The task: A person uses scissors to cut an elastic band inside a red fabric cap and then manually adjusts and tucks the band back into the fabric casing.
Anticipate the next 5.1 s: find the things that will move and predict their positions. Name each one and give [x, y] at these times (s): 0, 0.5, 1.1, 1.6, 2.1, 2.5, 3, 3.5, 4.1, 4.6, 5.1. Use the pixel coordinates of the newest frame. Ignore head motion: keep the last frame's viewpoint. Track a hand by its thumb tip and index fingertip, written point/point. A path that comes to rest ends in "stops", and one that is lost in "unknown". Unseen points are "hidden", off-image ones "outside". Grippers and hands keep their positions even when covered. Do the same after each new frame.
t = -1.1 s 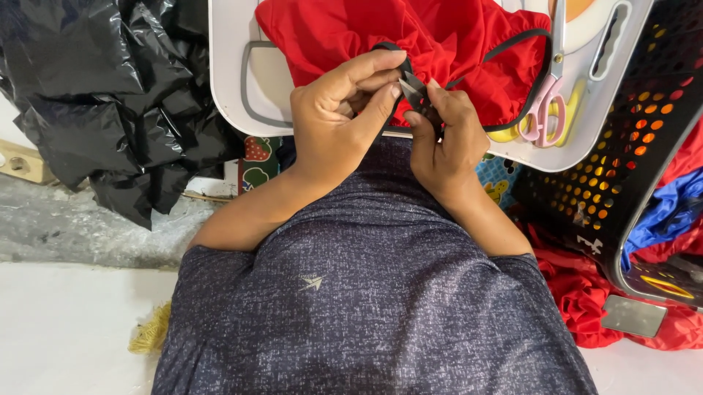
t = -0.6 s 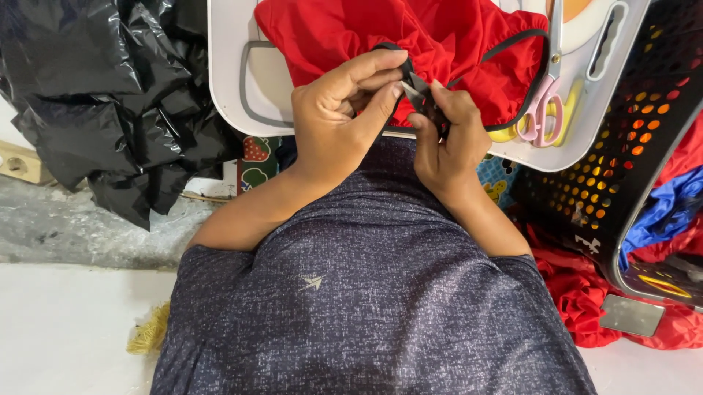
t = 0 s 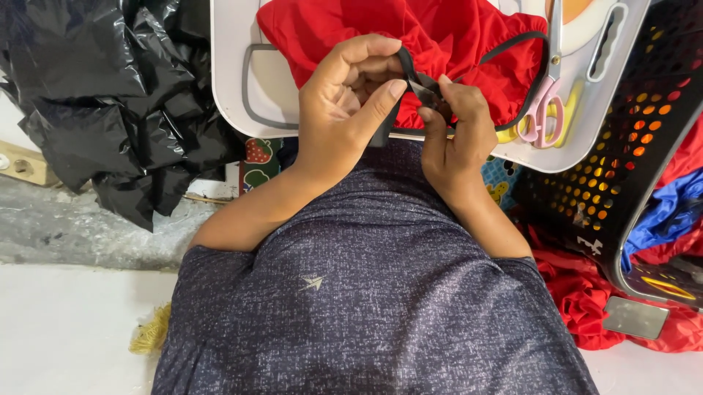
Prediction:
red fabric cap with black elastic trim: [415, 46] [412, 47] [410, 44] [406, 46] [407, 48] [418, 46] [431, 39] [427, 32] [454, 21] [442, 16] outside
small black thread snips: [431, 97] [432, 94] [441, 131] [463, 106] [433, 129] [437, 135] [445, 114] [482, 78] [518, 60] [517, 4] [434, 24]
left hand: [401, 87]/[395, 48] [404, 89]/[397, 48] [406, 95]/[396, 72] [412, 101]/[406, 81] [399, 88]/[404, 71] [419, 89]/[425, 82] [423, 83]/[418, 81] [423, 32]/[428, 37] [454, 19]/[456, 23] [451, 13]/[454, 16] outside
right hand: [428, 108]/[445, 84] [429, 104]/[444, 87] [422, 100]/[426, 103] [436, 71]/[447, 85] [406, 101]/[424, 78] [422, 96]/[422, 82] [424, 91]/[423, 76] [446, 60]/[450, 62] [479, 48]/[482, 34] outside/[484, 13] [440, 27]/[428, 22]

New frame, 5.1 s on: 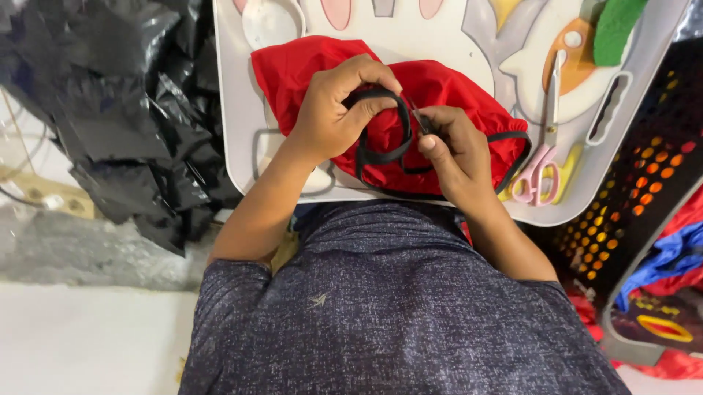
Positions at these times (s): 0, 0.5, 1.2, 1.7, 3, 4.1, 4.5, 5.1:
red fabric cap with black elastic trim: [390, 113] [395, 103] [408, 123] [406, 120] [433, 153] [434, 172] [428, 181] [418, 157]
small black thread snips: [424, 125] [414, 126] [422, 148] [420, 146] [433, 172] [466, 219] [438, 228] [425, 216]
left hand: [397, 94]/[396, 91] [402, 104]/[399, 98] [409, 127]/[401, 121] [408, 125]/[403, 118] [426, 155]/[419, 148] [440, 206]/[442, 208] [409, 240]/[410, 228] [396, 162]/[378, 141]
right hand: [428, 136]/[420, 116] [415, 140]/[414, 123] [422, 162]/[419, 144] [421, 161]/[418, 140] [436, 187]/[427, 164] [439, 198]/[449, 195] [437, 188]/[434, 193] [424, 184]/[411, 186]

